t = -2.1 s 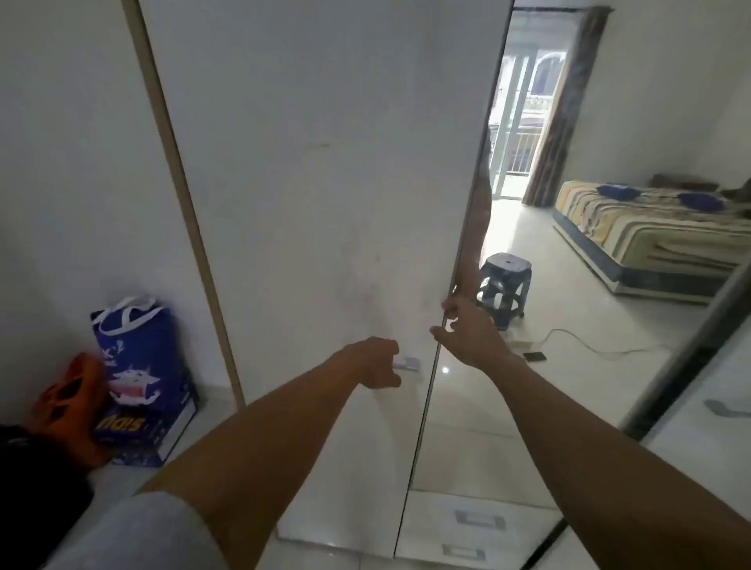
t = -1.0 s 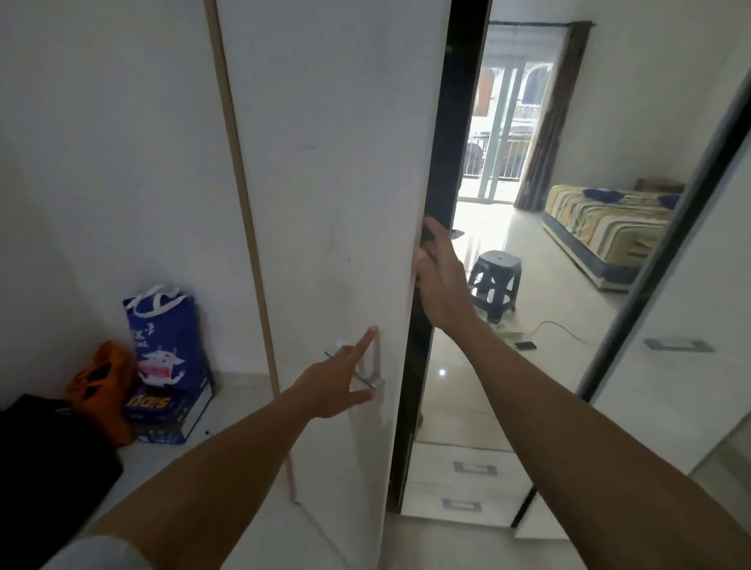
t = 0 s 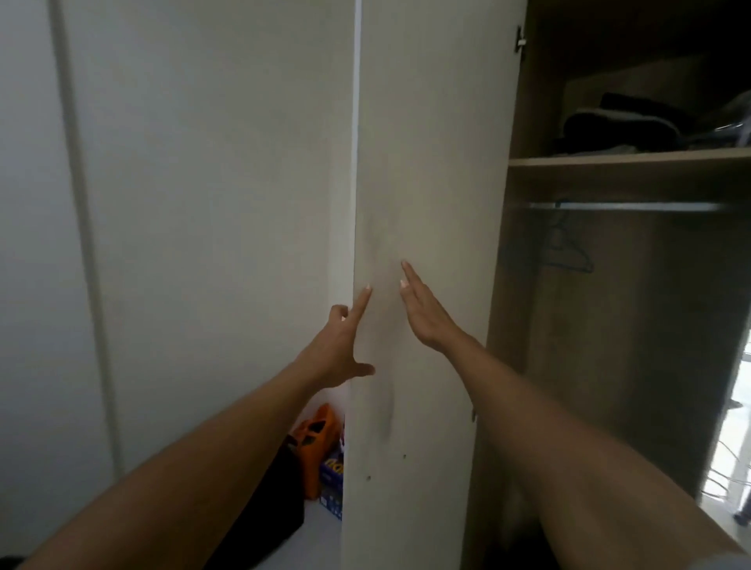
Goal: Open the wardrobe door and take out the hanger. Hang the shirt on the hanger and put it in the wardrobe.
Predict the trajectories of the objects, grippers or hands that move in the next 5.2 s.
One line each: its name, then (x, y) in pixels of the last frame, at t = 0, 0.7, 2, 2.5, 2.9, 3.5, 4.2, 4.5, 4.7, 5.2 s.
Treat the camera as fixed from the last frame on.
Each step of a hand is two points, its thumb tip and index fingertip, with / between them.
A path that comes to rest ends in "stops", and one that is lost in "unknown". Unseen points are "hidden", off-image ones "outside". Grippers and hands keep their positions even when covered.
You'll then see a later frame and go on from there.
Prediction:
white wardrobe door: (425, 282) (468, 270) (502, 269) (502, 269) (502, 269) (502, 269) (502, 269) (502, 269) (502, 269) hidden
blue plastic hanger: (556, 244) (556, 244) (550, 243) (569, 234) (567, 261) (547, 271) (514, 166) (335, 205) (48, 323) outside
left hand: (378, 370)/(367, 285) (366, 350)/(360, 273) (540, 266)/(546, 222) (551, 248)/(567, 217) (549, 267)/(560, 243) (539, 295)/(540, 250) (506, 233)/(507, 114) (304, 352)/(246, 114) outside outside
right hand: (402, 281)/(404, 261) (410, 322)/(413, 271) (549, 274)/(569, 230) (569, 262)/(589, 226) (564, 287)/(584, 250) (555, 305)/(564, 250) (521, 236)/(556, 113) (381, 314)/(394, 108) (183, 446)/(138, 172) outside

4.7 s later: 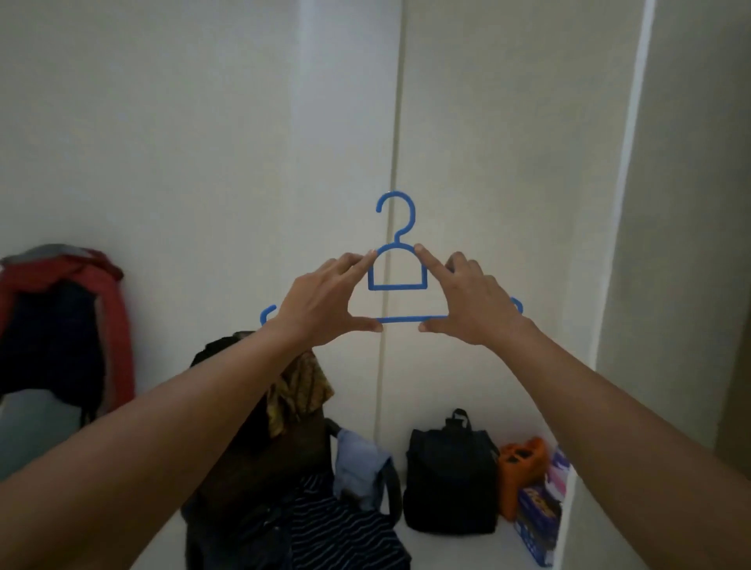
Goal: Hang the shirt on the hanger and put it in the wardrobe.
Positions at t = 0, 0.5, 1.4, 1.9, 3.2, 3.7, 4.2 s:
blue plastic hanger: (398, 277) (324, 342) (328, 335) (304, 327) (302, 311) stops
brown batik shirt: (296, 388) (296, 388) (296, 388) (296, 388) (286, 373) (287, 380) (287, 382)
left hand: (381, 323)/(373, 246) (312, 378)/(303, 324) (320, 361)/(309, 327) (295, 339)/(285, 321) (271, 357)/(272, 357) (281, 360)/(274, 359) (264, 342)/(265, 339)
right hand: (418, 324)/(421, 242) (335, 378)/(338, 317) (334, 360)/(330, 321) (311, 349)/(306, 318) (305, 331)/(302, 302) stops

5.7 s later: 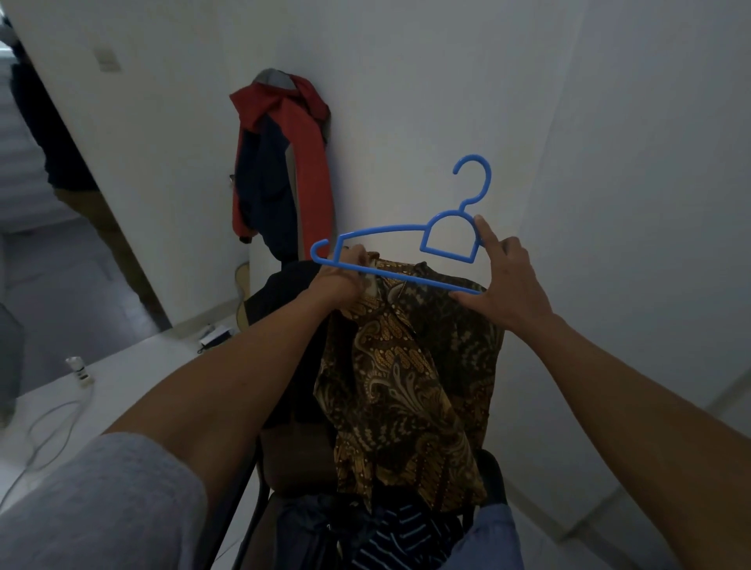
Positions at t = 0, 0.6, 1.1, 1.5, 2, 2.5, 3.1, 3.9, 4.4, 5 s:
blue plastic hanger: (449, 248) (451, 246) (493, 241) (468, 168) (441, 42) outside outside outside (341, 10) outside
brown batik shirt: (411, 382) (409, 385) (404, 381) (384, 352) (303, 283) (296, 253) (272, 219) (334, 252) (324, 256) (378, 251)
left hand: (364, 277)/(364, 272) (346, 295)/(360, 279) (337, 255)/(337, 209) (379, 168)/(389, 109) (385, 51)/outside (367, 35)/outside outside (304, 59)/outside (309, 70)/outside (381, 76)/outside
right hand: (450, 292)/(481, 216) (450, 294)/(484, 212) (491, 291)/(530, 207) (462, 225)/(516, 123) (411, 116)/outside (409, 40)/outside (432, 123)/(446, 86) (548, 39)/(524, 33) (529, 99)/(507, 86) (387, 60)/(396, 73)

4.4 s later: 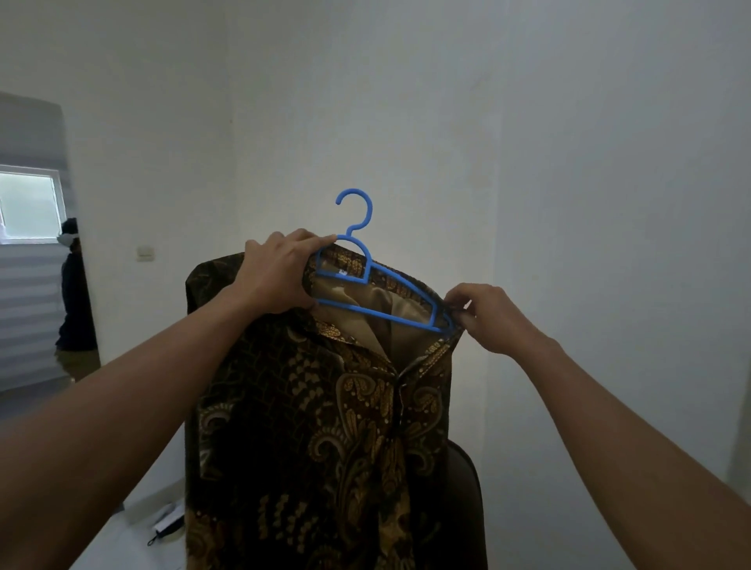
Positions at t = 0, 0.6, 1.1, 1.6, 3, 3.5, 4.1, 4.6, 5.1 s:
blue plastic hanger: (344, 271) (369, 265) (384, 272) (376, 282) (412, 286) (388, 283) hidden hidden hidden
brown batik shirt: (329, 423) (370, 419) (388, 422) (381, 432) (393, 433) (350, 522) hidden hidden hidden
left hand: (324, 300)/(332, 233) (368, 307)/(356, 230) (385, 299)/(377, 227) (357, 274)/(350, 256) (370, 331)/(368, 243) (342, 350)/(345, 221) unknown
right hand: (459, 311)/(445, 304) (372, 306)/(377, 307) (382, 313)/(389, 225) (371, 319)/(383, 232) (408, 359)/(420, 238) (375, 398)/(409, 206) unknown

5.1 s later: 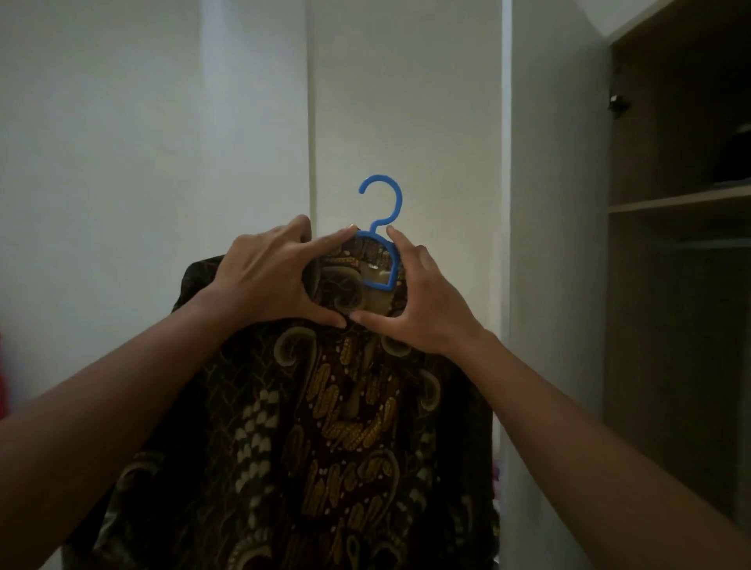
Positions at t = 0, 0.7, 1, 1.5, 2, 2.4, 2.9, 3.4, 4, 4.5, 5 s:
blue plastic hanger: (377, 276) (574, 315) outside outside (735, 333) (692, 314) (712, 306) (749, 299) outside outside outside
brown batik shirt: (323, 423) (524, 526) outside outside (665, 492) (613, 441) (668, 415) (701, 403) (728, 410) outside outside
left hand: (350, 321)/(350, 223) (523, 389)/(514, 222) (673, 445)/(670, 261) outside (704, 375)/(688, 284) (672, 346)/(660, 273) (686, 327)/(691, 270) (718, 319)/(726, 271) outside (730, 282)/(724, 256) (675, 300)/(677, 276)
right hand: (353, 316)/(389, 230) (588, 344)/(604, 245) outside outside (741, 385)/(747, 302) (688, 349)/(705, 289) (704, 338)/(730, 289) (731, 326)/outside outside outside (693, 276)/(696, 266)

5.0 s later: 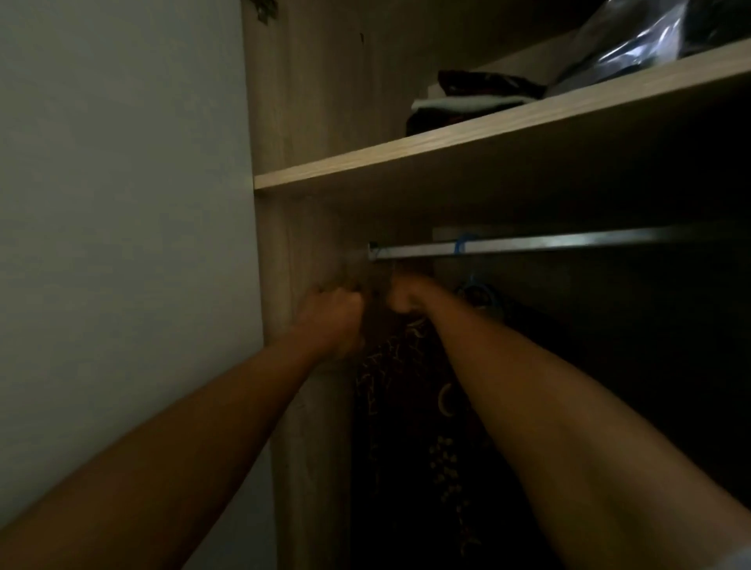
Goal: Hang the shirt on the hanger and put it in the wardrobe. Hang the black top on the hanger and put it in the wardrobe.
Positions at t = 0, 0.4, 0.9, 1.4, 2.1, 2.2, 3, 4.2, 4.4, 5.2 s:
thin teal wire hanger: (385, 311) (395, 316) (398, 314) (387, 303) (274, 353) (239, 373) hidden hidden hidden hidden
left hand: (367, 337)/(369, 299) (370, 373)/(371, 309) (347, 359)/(358, 308) (346, 323)/(365, 275) (313, 332)/(324, 280) (297, 341)/(311, 282) unknown
right hand: (386, 297)/(390, 282) (402, 320)/(405, 316) (404, 317)/(408, 283) (371, 359)/(401, 291) (322, 385)/(356, 315) (308, 389)/(337, 318) outside/(69, 273) unknown

